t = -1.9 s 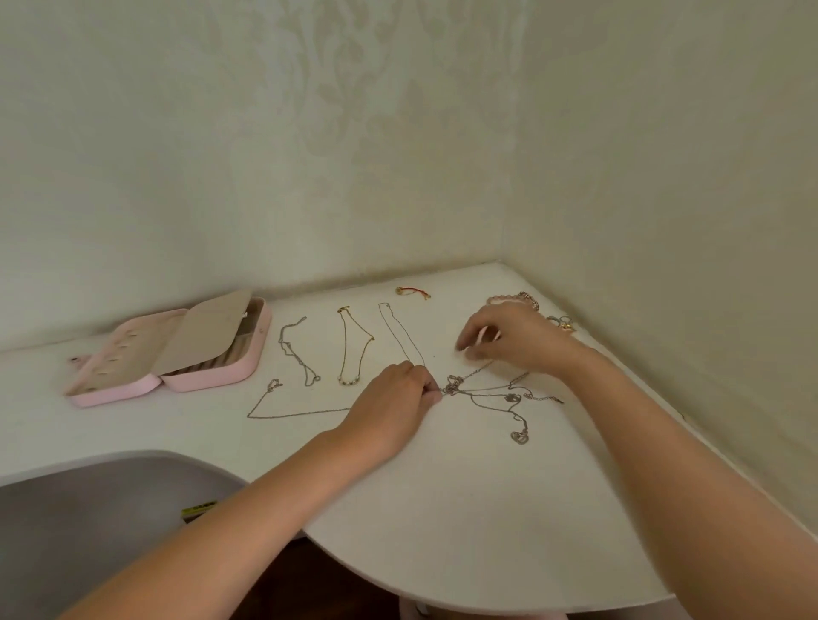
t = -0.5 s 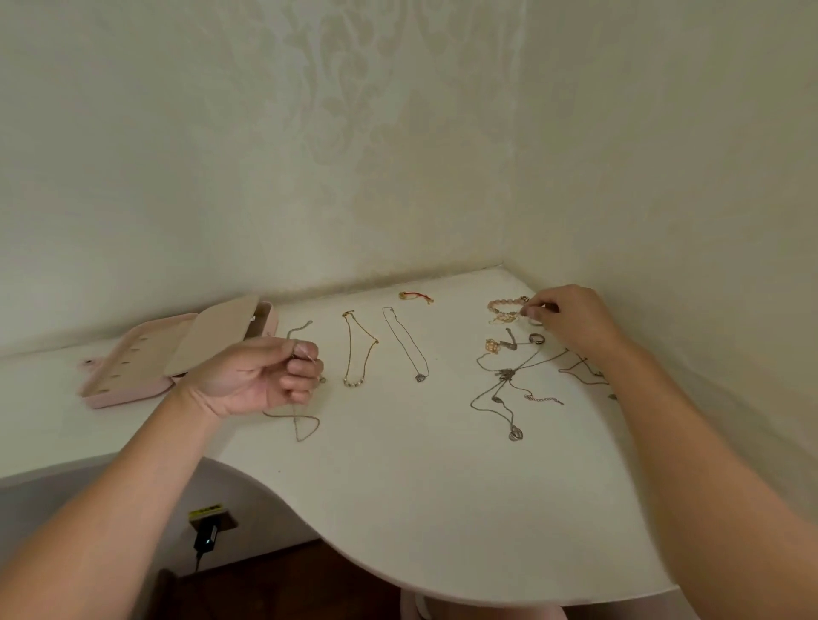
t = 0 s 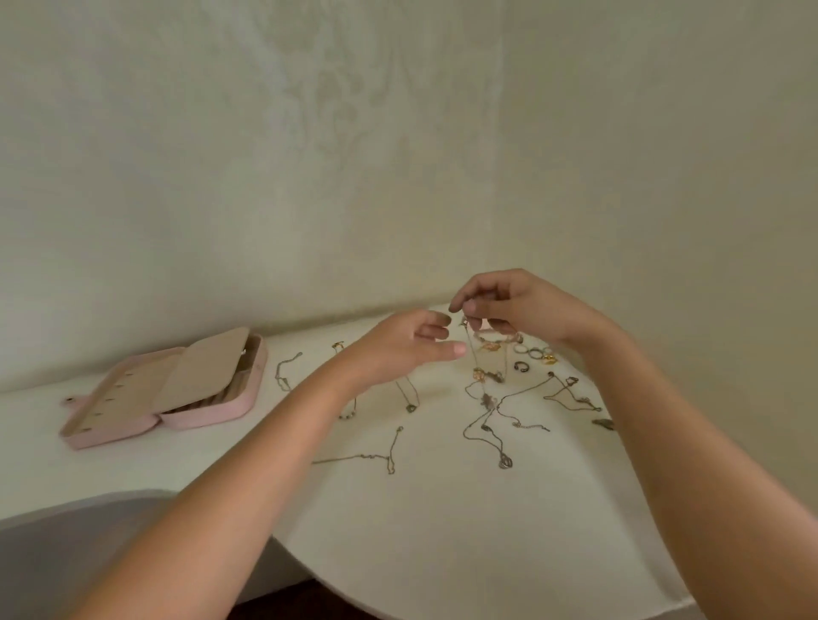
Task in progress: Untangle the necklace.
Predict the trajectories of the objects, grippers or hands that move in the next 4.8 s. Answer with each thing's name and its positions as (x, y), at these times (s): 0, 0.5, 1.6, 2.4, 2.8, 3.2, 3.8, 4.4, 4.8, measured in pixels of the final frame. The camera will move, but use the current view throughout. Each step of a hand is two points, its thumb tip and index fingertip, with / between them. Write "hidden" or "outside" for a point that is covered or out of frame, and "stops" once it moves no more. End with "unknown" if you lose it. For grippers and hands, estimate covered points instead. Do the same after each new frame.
tangled silver necklace with pendants: (488, 401) (475, 390) (455, 398) (432, 392) (425, 391) (425, 387) (439, 388) stops
left hand: (465, 345)/(459, 329) (390, 319)/(377, 341) (391, 317)/(402, 327) (411, 322)/(416, 327) (396, 318)/(403, 323) (405, 330)/(410, 325) (436, 393)/(437, 383) (429, 380)/(424, 355) (392, 407)/(394, 414)
right hand: (465, 309)/(453, 313) (538, 284)/(533, 283) (547, 262)/(528, 271) (510, 292)/(496, 302) (479, 310)/(466, 318) (419, 366)/(432, 365) (447, 383)/(436, 376) (461, 380)/(446, 371) (452, 374)/(440, 373)

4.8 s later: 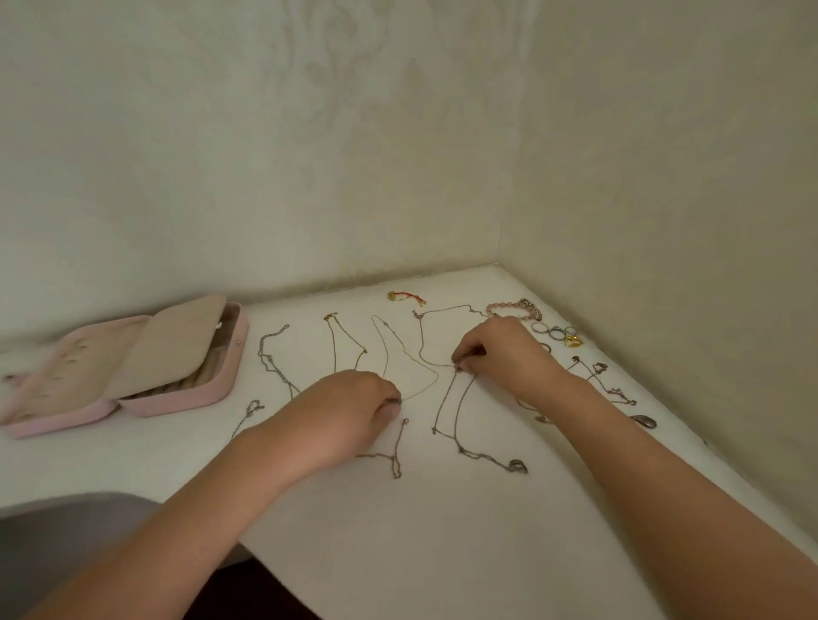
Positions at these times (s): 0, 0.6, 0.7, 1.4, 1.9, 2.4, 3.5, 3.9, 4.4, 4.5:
tangled silver necklace with pendants: (456, 371) (474, 345) (477, 338) (492, 346) (488, 341) (484, 332) (498, 345) (481, 336) stops
left hand: (397, 397)/(398, 402) (480, 356)/(483, 345) (475, 347)/(479, 337) (461, 329)/(485, 326) (473, 318)/(479, 317) (481, 323)/(480, 326) (480, 338)/(479, 339) (469, 333)/(469, 333) (474, 330)/(481, 336) (477, 325)/(485, 333)
right hand: (465, 358)/(451, 355) (477, 338)/(469, 329) (481, 333)/(475, 325) (504, 308)/(493, 313) (502, 302)/(496, 315) (482, 322)/(483, 313) (500, 323)/(505, 323) (485, 329)/(485, 321) (488, 317)/(485, 319) (487, 318)/(486, 321)

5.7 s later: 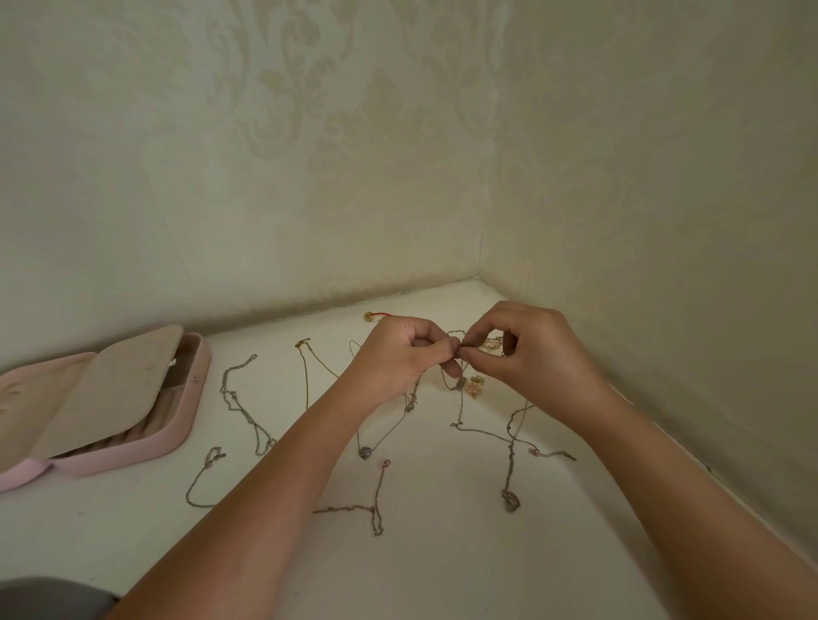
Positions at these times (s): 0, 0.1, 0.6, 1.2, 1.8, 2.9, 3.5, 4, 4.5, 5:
tangled silver necklace with pendants: (459, 364) (460, 365) (462, 373) (465, 363) (460, 365) (467, 363) (461, 365) (462, 365) (454, 363) (450, 346)
left hand: (456, 339)/(458, 358) (457, 341)/(457, 357) (462, 349)/(458, 363) (469, 347)/(468, 345) (462, 347)/(462, 345) (463, 337)/(467, 335) (462, 334)/(463, 334) (445, 322)/(459, 335) (438, 323)/(435, 341) (402, 299)/(402, 318)
right hand: (458, 350)/(464, 350) (460, 350)/(468, 350) (467, 359)/(468, 358) (469, 338)/(470, 349) (467, 339)/(467, 345) (474, 342)/(478, 341) (468, 339)/(492, 325) (473, 343)/(462, 345) (514, 284)/(522, 306) (578, 259)/(566, 253)

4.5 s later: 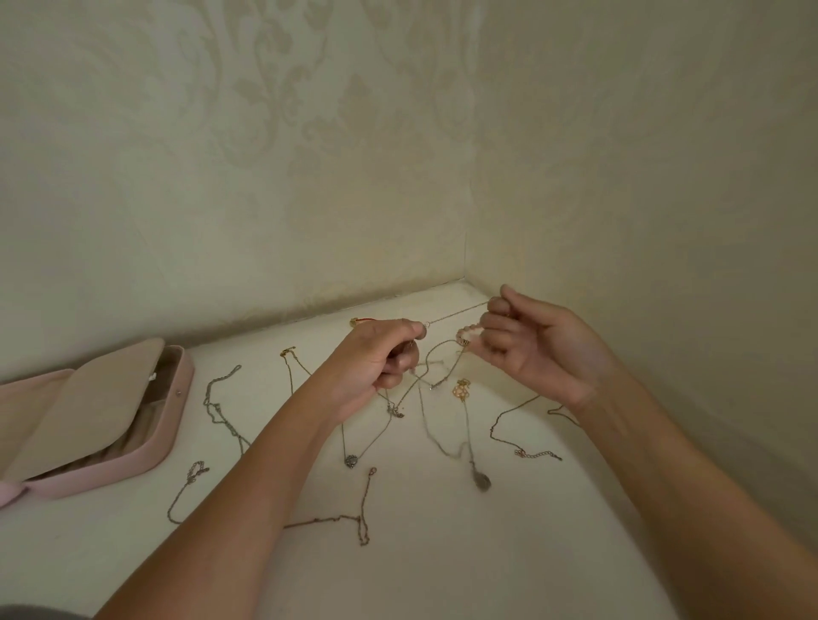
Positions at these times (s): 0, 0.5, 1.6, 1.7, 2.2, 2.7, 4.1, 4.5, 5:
tangled silver necklace with pendants: (437, 367) (432, 351) (449, 371) (449, 376) (525, 498) (506, 482) (500, 468) (488, 459) (494, 455)
left hand: (420, 327)/(418, 346) (384, 305)/(384, 324) (419, 363)/(419, 378) (412, 359)/(416, 377) (483, 456)/(502, 447) (506, 533)/(490, 450) (497, 523)/(478, 450) (492, 461)/(479, 448) (504, 462)/(482, 454)
right hand: (493, 286)/(502, 308) (554, 260)/(543, 254) (702, 204)/(631, 208) (687, 228)/(627, 209) (689, 445)/(617, 377) (643, 464)/(637, 445) (510, 425)/(508, 445) (496, 425)/(494, 444) (493, 420)/(495, 443)

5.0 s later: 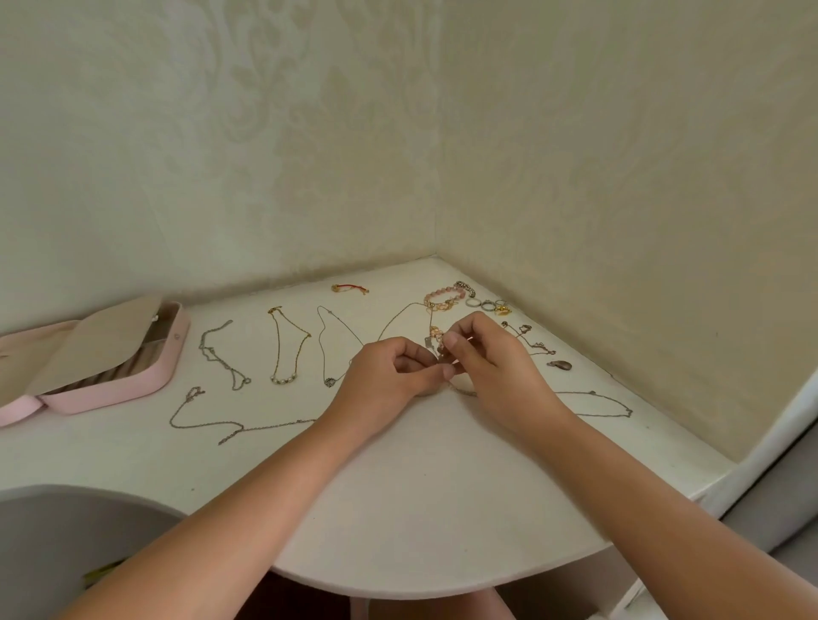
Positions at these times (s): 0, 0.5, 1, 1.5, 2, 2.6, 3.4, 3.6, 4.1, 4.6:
tangled silver necklace with pendants: (446, 362) (446, 362) (445, 355) (436, 352) (433, 346) (425, 341) (399, 322) stops
left hand: (455, 368)/(438, 365) (440, 374)/(440, 376) (427, 367)/(419, 373) (412, 361)/(405, 360) (411, 351)/(430, 342) (429, 345)/(434, 348) (394, 321)/(400, 321) (397, 326)/(401, 331) (389, 326)/(395, 330) (392, 318)/(399, 325)
right hand: (445, 332)/(445, 348) (457, 324)/(453, 338) (453, 315)/(454, 334) (449, 314)/(449, 331) (441, 305)/(439, 326) (416, 312)/(424, 332) (399, 318)/(402, 320) (396, 315)/(394, 317) (395, 322)/(395, 330) (398, 319)/(398, 326)

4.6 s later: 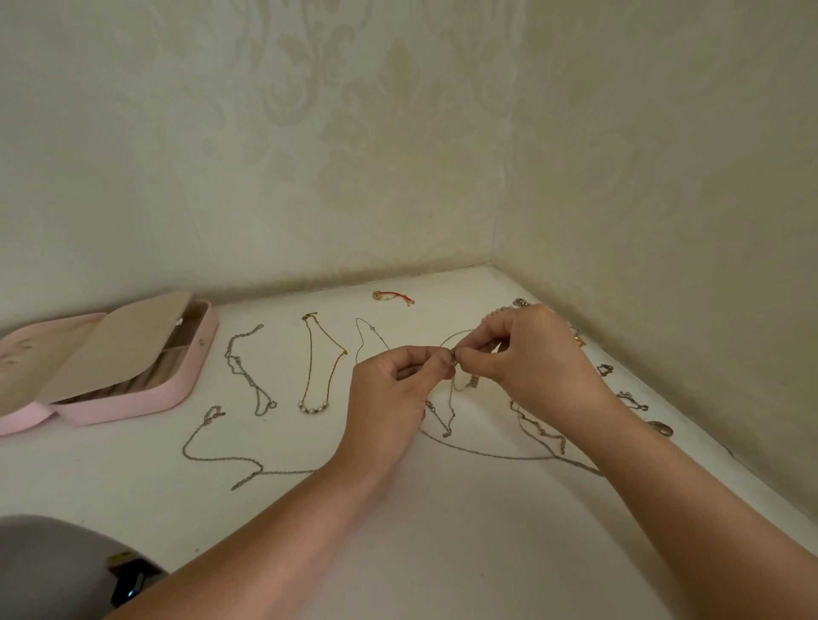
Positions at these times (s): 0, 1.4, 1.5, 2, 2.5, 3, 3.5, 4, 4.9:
tangled silver necklace with pendants: (454, 362) (449, 367) (450, 365) (451, 368) (462, 377) (461, 374) (466, 376) (475, 375) (454, 360)
left hand: (447, 351)/(455, 360) (442, 352)/(448, 372) (442, 353)/(451, 371) (446, 355)/(454, 375) (442, 360)/(450, 384) (446, 353)/(461, 346) (449, 356)/(453, 375) (460, 378)/(470, 383) (436, 340)/(443, 361)
right hand: (454, 353)/(455, 363) (448, 353)/(446, 371) (447, 351)/(447, 372) (448, 357)/(445, 369) (457, 350)/(459, 367) (452, 340)/(456, 356) (457, 354)/(470, 344) (470, 345)/(480, 339) (473, 338)/(460, 340)

